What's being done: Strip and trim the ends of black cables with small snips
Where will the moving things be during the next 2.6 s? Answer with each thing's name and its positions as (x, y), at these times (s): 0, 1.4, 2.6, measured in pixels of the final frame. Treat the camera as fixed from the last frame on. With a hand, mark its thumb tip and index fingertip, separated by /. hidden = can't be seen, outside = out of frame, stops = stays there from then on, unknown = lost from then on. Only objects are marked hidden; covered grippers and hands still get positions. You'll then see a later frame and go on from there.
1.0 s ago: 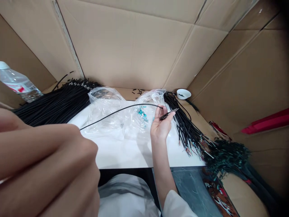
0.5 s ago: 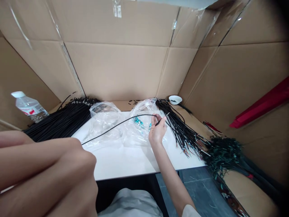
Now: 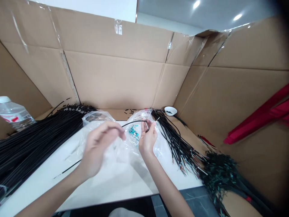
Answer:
black cable: (111, 134) (103, 132) (106, 134)
left hand: (116, 135)/(123, 130) (127, 133)/(130, 131) (133, 131)/(134, 134)
right hand: (155, 122)/(148, 121) (153, 122)/(147, 124) (144, 125)/(146, 130)

